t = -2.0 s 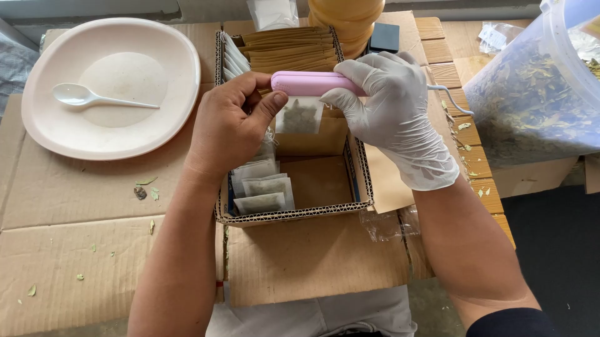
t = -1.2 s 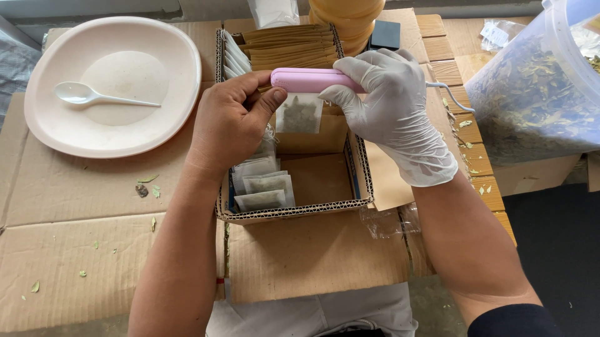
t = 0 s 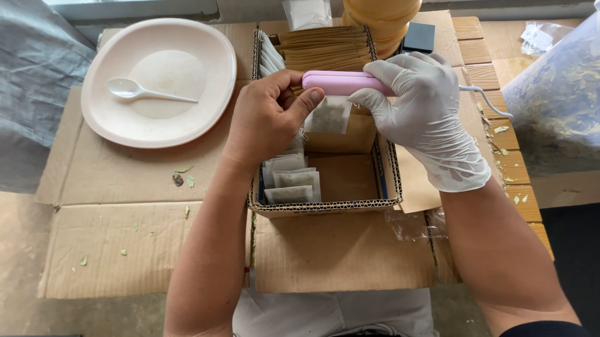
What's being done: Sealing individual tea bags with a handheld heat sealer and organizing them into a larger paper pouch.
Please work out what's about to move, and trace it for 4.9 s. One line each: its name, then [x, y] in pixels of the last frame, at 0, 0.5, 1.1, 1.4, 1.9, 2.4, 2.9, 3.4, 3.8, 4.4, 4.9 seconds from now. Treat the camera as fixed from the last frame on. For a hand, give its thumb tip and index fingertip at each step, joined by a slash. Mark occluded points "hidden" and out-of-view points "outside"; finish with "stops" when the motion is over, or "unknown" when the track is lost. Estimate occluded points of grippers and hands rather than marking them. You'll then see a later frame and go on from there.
pink handheld heat sealer: [353, 83] [353, 84] [350, 81] [346, 77] [345, 74] [345, 77] [345, 78] [344, 78] [346, 81] [347, 83] [350, 77]
left hand: [320, 93]/[316, 89] [319, 93]/[315, 91] [318, 92]/[316, 89] [314, 92]/[306, 97] [313, 90]/[308, 96] [312, 88]/[309, 86] [314, 89]/[308, 89] [311, 90]/[302, 75] [317, 93]/[305, 77] [317, 96]/[303, 78] [317, 88]/[303, 66]
right hand: [348, 94]/[371, 82] [345, 95]/[368, 79] [344, 92]/[365, 73] [341, 85]/[363, 70] [339, 82]/[364, 68] [340, 85]/[360, 67] [341, 86]/[359, 67] [339, 88]/[359, 67] [342, 87]/[364, 71] [343, 89]/[363, 74] [347, 85]/[362, 65]

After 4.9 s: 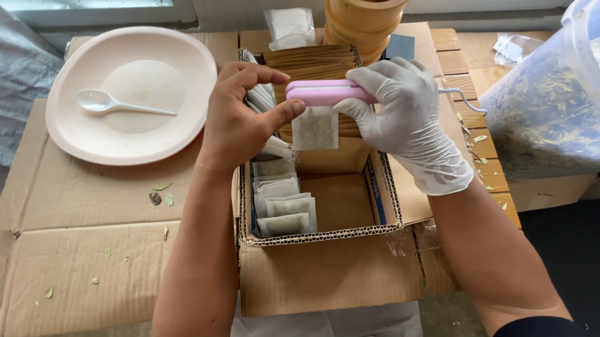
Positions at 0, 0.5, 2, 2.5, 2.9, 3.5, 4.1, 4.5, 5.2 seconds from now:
pink handheld heat sealer: [336, 93] [332, 96] [337, 104] [347, 100] [357, 81] [355, 82] [358, 93] [396, 101] [431, 100]
white filled tea bag: [315, 128] [313, 133] [318, 138] [320, 141] [325, 149] [327, 164] [346, 161] stops
left hand: [302, 105]/[287, 81] [299, 110]/[291, 90] [309, 131]/[286, 76] [311, 140]/[293, 71] [313, 143]/[316, 135] [319, 156]/[313, 158] [329, 125]/[312, 80] [370, 129]/[363, 88] [422, 117]/[393, 101]
right hand: [332, 101]/[347, 80] [329, 104]/[346, 83] [336, 113]/[350, 89] [355, 109]/[358, 78] [366, 93]/[366, 68] [363, 93]/[366, 71] [360, 105]/[367, 81] [396, 122]/[397, 85] [440, 120]/[448, 107]

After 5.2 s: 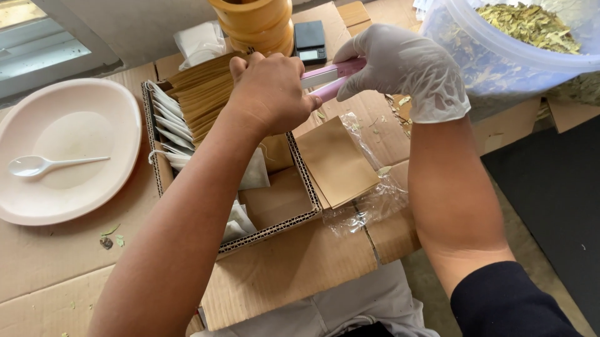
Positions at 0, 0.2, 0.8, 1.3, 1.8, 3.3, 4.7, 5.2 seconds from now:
pink handheld heat sealer: [328, 81] [329, 95] [327, 96] [342, 102] [336, 103] [291, 119] stops
brown paper pouch: [337, 161] [337, 161] [337, 161] [337, 161] [337, 161] [220, 131] [234, 159] [229, 158]
left hand: [323, 100]/[296, 91] [325, 110]/[301, 103] [317, 113]/[297, 105] [331, 148]/[315, 118] [322, 119]/[317, 121] [227, 158]/[175, 92] [199, 137]/[198, 136] [196, 134]/[197, 130]
right hand: [340, 98]/[346, 84] [348, 111]/[350, 95] [332, 113]/[331, 93] [330, 103]/[330, 94] [323, 124]/[327, 116] [240, 94]/[227, 55] [216, 128]/[199, 83] [221, 124]/[200, 104]

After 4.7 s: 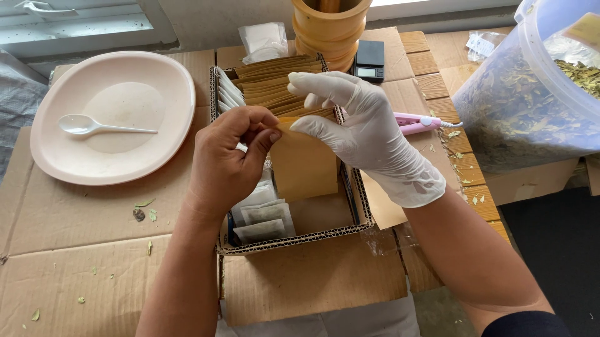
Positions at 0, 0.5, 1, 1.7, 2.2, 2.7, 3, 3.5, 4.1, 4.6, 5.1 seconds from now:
brown paper pouch: [305, 157] [299, 156] [286, 163] [290, 160] [289, 159] [285, 110] [286, 89] [276, 90] [273, 99] [268, 103] [276, 108]
left hand: [274, 130]/[274, 129] [272, 126]/[275, 123] [270, 128]/[274, 127] [271, 128]/[270, 124] [271, 128]/[270, 120] [309, 168]/[260, 74] [322, 155]/[246, 37] [297, 133]/[240, 58] [300, 142]/[244, 71] [294, 135]/[239, 61] [301, 146]/[251, 62]
right hand: [294, 124]/[295, 79] [299, 122]/[289, 99] [298, 135]/[284, 100] [297, 123]/[284, 110] [290, 124]/[280, 109] [322, 73]/[345, 38] [312, 51]/[340, 13] [310, 74]/[333, 32] [292, 79]/[296, 20] [286, 91]/[288, 26] [289, 99]/[286, 30]

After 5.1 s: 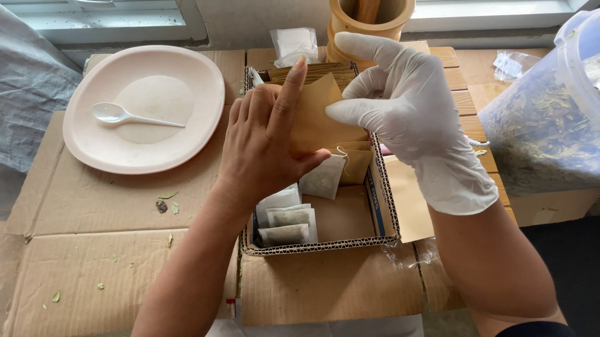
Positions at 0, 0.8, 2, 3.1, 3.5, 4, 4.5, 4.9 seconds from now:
brown paper pouch: [317, 115] [314, 108] [313, 110] [312, 109] [315, 108] [313, 104] [310, 102] [314, 109]
left hand: [332, 153]/[299, 69] [324, 152]/[290, 65] [321, 144]/[295, 79] [321, 149]/[284, 67] [323, 148]/[285, 67] [330, 147]/[282, 67] [336, 150]/[277, 64] [338, 159]/[294, 74]
right hand: [334, 108]/[337, 40] [343, 100]/[347, 26] [324, 113]/[327, 34] [318, 121]/[318, 38] [330, 122]/[327, 30] [326, 119]/[335, 21] [329, 99]/[345, 12] [340, 121]/[354, 9]

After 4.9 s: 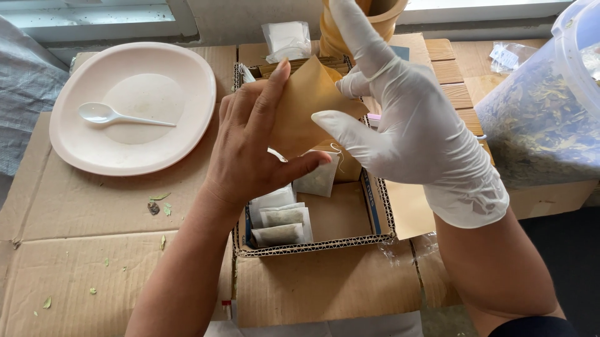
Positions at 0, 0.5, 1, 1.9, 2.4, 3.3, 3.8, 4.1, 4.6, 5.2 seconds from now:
brown paper pouch: [304, 107] [308, 115] [308, 116] [310, 115] [311, 120] [310, 116] [304, 113] [306, 116] [309, 120] [306, 123]
left hand: [330, 158]/[282, 70] [333, 157]/[283, 72] [327, 157]/[284, 72] [330, 160]/[288, 72] [329, 154]/[306, 83] [328, 155]/[298, 76] [329, 151]/[290, 77] [326, 149]/[287, 83] [328, 155]/[286, 83] [320, 153]/[294, 83]
right hand: [331, 118]/[342, 1] [333, 127]/[331, 8] [328, 133]/[313, 21] [342, 124]/[330, 3] [333, 146]/[330, 18] [334, 133]/[313, 30] [325, 117]/[305, 32] [328, 118]/[304, 28] [328, 126]/[304, 39] [323, 126]/[303, 36]

